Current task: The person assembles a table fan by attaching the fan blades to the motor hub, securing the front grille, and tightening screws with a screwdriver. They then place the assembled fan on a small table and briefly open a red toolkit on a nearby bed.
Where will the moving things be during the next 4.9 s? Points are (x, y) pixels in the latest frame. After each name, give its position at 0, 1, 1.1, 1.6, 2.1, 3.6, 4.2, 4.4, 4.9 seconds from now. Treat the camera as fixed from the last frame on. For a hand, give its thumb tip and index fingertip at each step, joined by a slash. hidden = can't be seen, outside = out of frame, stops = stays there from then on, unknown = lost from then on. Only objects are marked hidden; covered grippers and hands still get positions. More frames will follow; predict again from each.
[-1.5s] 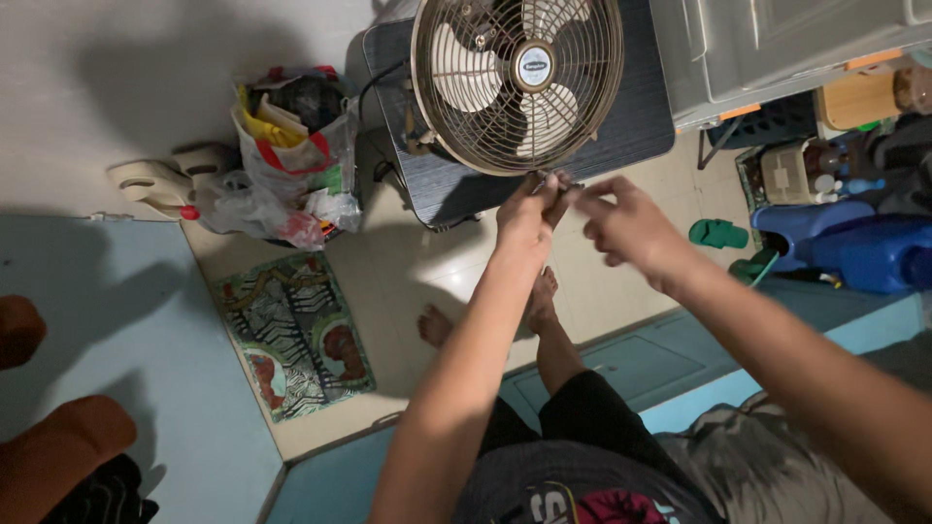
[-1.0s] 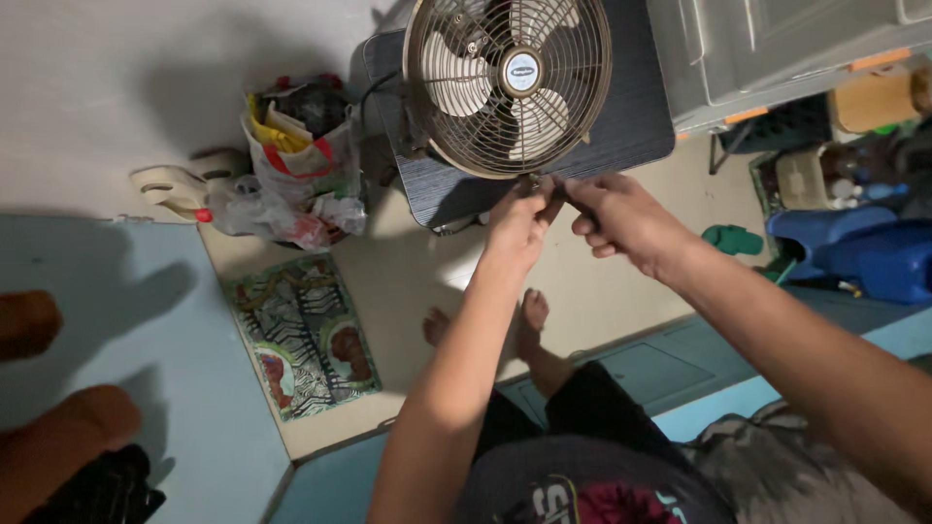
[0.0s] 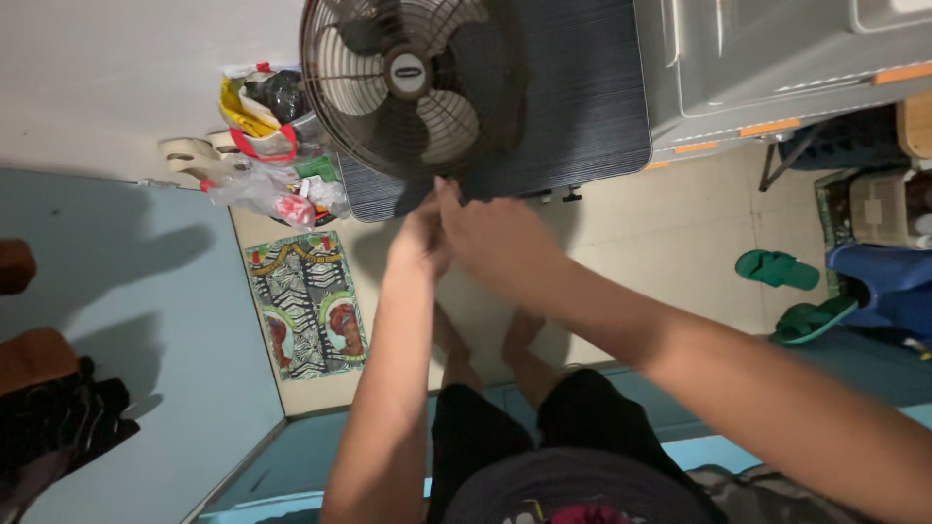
bronze metal table fan: (412, 77) (431, 82) (437, 81) (431, 78) (422, 74) (410, 72) (403, 73) (402, 72) (429, 67)
black-handled screwdriver: (461, 192) (430, 192) (426, 201) (431, 203) (443, 209) (430, 202) (451, 204) stops
left hand: (442, 191)/(452, 179) (460, 191)/(465, 193) (456, 197)/(461, 190) (462, 187)/(471, 192) (450, 200)/(460, 188) (431, 203)/(431, 158) (425, 201)/(436, 161) (423, 204)/(433, 163) (445, 209)/(456, 181)
right hand: (461, 234)/(449, 183) (417, 230)/(433, 189) (429, 239)/(422, 188) (414, 211)/(448, 202) (439, 209)/(454, 225) (419, 205)/(437, 207) (439, 203)/(455, 207) (434, 201)/(452, 204) (445, 197)/(450, 211)

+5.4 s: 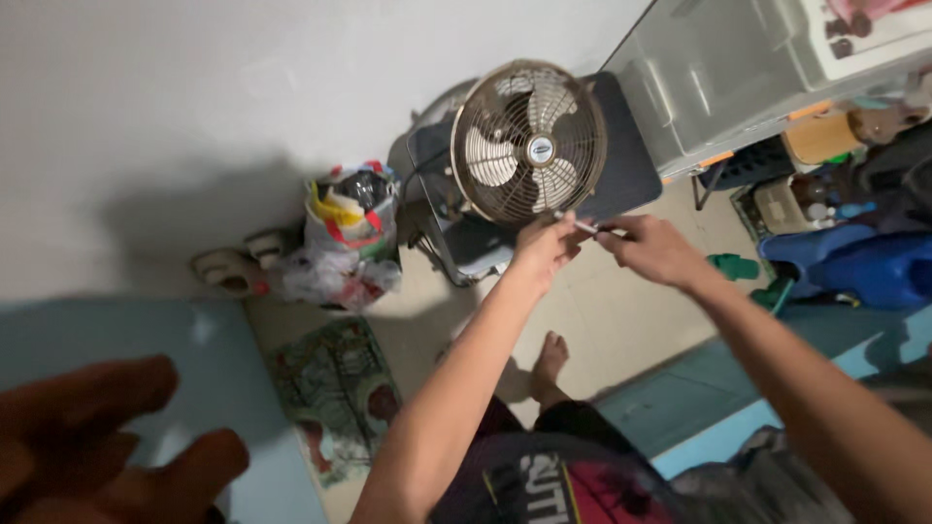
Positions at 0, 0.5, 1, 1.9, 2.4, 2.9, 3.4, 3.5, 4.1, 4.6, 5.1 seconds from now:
black-handled screwdriver: (599, 230) (782, 145) outside outside outside outside outside outside outside outside outside
small metal screwdriver bit: (559, 215) (713, 113) (854, 15) outside outside outside outside outside outside outside outside
left hand: (572, 218)/(570, 221) (617, 132)/(605, 130) (779, 20)/(755, 33) (811, 24)/(812, 22) (900, 8)/outside (806, 34)/(817, 20) outside outside outside outside outside
right hand: (603, 237)/(603, 229) (774, 159)/(747, 153) (918, 56)/(887, 59) (911, 31)/(889, 26) (917, 15)/(893, 16) (917, 15)/(889, 17) (916, 11)/(884, 17) outside/(876, 5) outside/(789, 10) (607, 7)/(588, 18) outside/(691, 28)

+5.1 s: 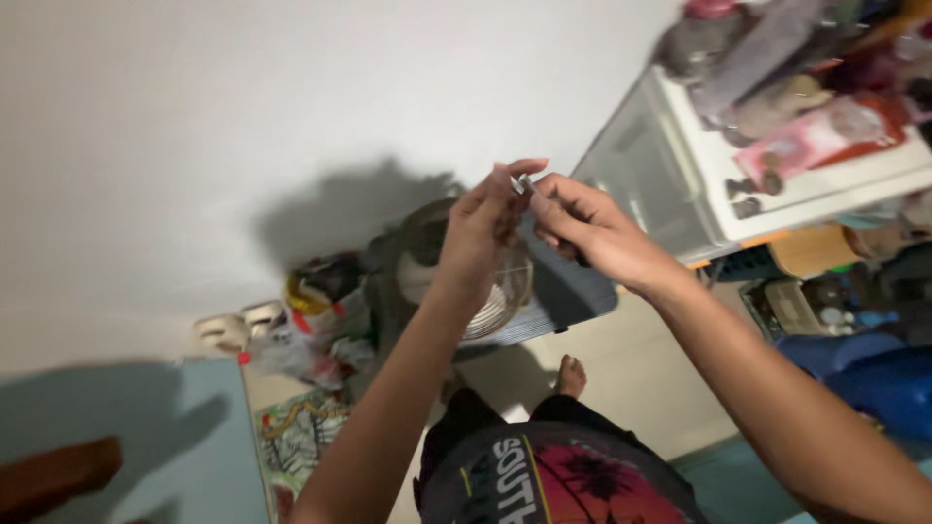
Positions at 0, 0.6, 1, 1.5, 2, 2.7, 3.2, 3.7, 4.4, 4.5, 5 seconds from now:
black-handled screwdriver: (546, 205) (819, 176) (826, 167) (794, 163) (787, 165) (777, 167) stops
small metal screwdriver bit: (520, 182) hidden hidden hidden hidden hidden hidden hidden (732, 162) stops
left hand: (497, 168)/(538, 170) (723, 185)/(726, 178) (725, 169)/(737, 157) (721, 171)/(731, 152) (704, 187)/(700, 183) (395, 245)/(376, 213) (427, 272)/(392, 229) (425, 268)/(394, 232) (451, 267)/(424, 205) (473, 265)/(439, 196) (484, 269)/(453, 195)
right hand: (537, 199)/(534, 221) (803, 187)/(785, 163) (802, 183)/(797, 153) (764, 180)/(770, 163) (765, 151)/(760, 146) (455, 229)/(451, 199) (456, 288)/(427, 202) (451, 287)/(427, 198) (496, 268)/(524, 206) (495, 267)/(528, 208) (493, 268)/(515, 216)

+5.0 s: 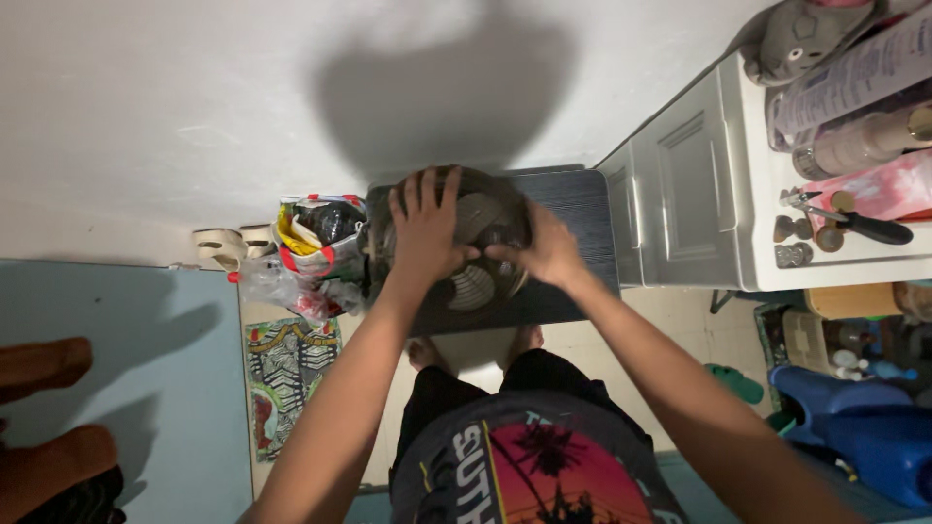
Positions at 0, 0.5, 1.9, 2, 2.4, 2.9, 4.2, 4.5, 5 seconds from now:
left hand: (476, 256)/(456, 168) (476, 256)/(455, 170) (445, 260)/(407, 215) (451, 280)/(411, 230) (499, 328)/(492, 222) (492, 331)/(498, 224) (418, 297)/(374, 292) (417, 288)/(390, 291) (416, 286)/(406, 283)
right hand: (486, 256)/(525, 200) (488, 251)/(526, 197) (521, 302)/(538, 213) (521, 316)/(536, 223) (522, 311)/(533, 230) (526, 296)/(535, 229) (441, 313)/(452, 203) stops

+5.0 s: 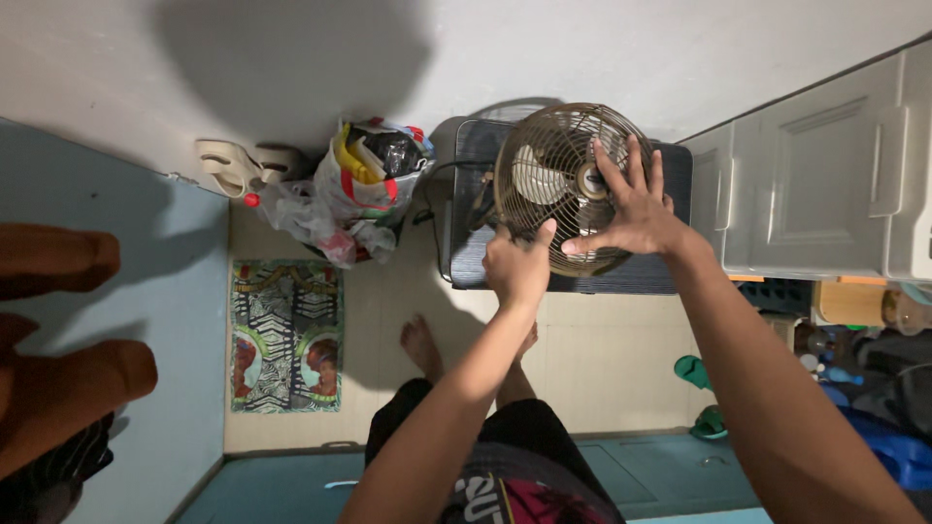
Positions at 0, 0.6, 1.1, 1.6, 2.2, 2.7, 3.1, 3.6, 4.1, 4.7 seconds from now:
bronze metal table fan: (574, 188) (578, 193) (577, 194) (584, 199) (599, 204) (603, 213) (583, 208) (635, 177) (637, 169) (632, 165)
left hand: (553, 224)/(527, 221) (536, 256)/(473, 230) (517, 229)/(533, 111) (506, 214)/(542, 149) (537, 225)/(596, 134) (561, 250)/(577, 154) (564, 249)/(503, 162) (613, 213)/(542, 144) (630, 185)/(538, 145) (633, 163)/(523, 147)
right hand: (570, 258)/(596, 145) (537, 282)/(602, 183) (610, 231)/(655, 115) (595, 252)/(667, 161) (625, 251)/(653, 156) (621, 274)/(670, 180) (635, 266)/(665, 197) (685, 230)/(717, 167) (700, 203)/(707, 168) (702, 193)/(697, 185)

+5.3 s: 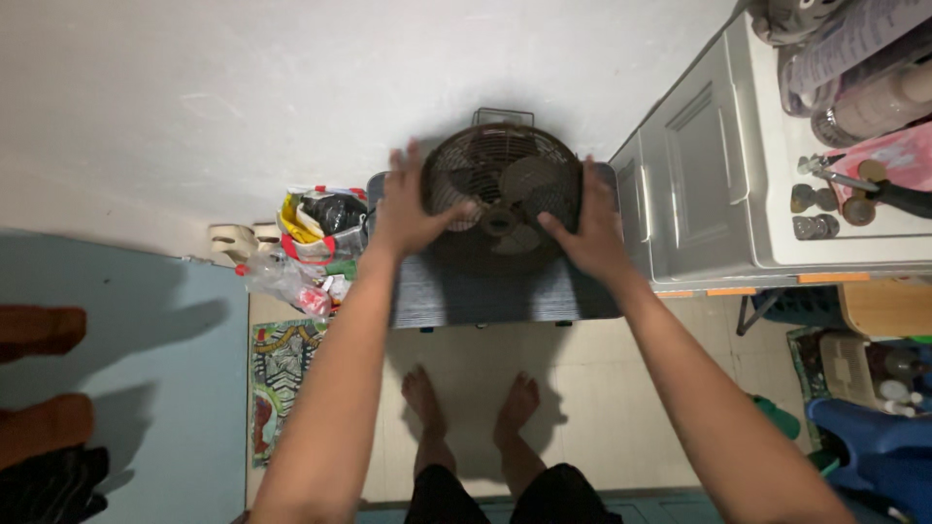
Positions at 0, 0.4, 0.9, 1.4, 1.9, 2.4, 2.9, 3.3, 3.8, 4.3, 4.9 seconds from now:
black-handled screwdriver: (878, 189) (878, 189) (878, 189) (878, 189) (878, 189) (855, 195) (931, 184) (913, 124) (388, 269) outside outside
small metal screwdriver bit: (808, 164) (808, 164) hidden hidden hidden (804, 168) (801, 127) (799, 90) (330, 298) outside outside
left hand: (468, 210)/(408, 143) (363, 249)/(357, 246) (252, 348)/(256, 330) (241, 355)/(251, 339) (499, 258)/(511, 243) (831, 189)/(854, 173) (810, 168)/(810, 166) (891, 107)/(866, 101) (284, 328)/(304, 307) outside outside
right hand: (541, 221)/(592, 161) (599, 253)/(602, 240) (568, 398)/(574, 387) (574, 409)/(590, 383) (851, 293)/(863, 278) (886, 217)/(889, 190) outside outside (381, 314)/(367, 298) outside outside

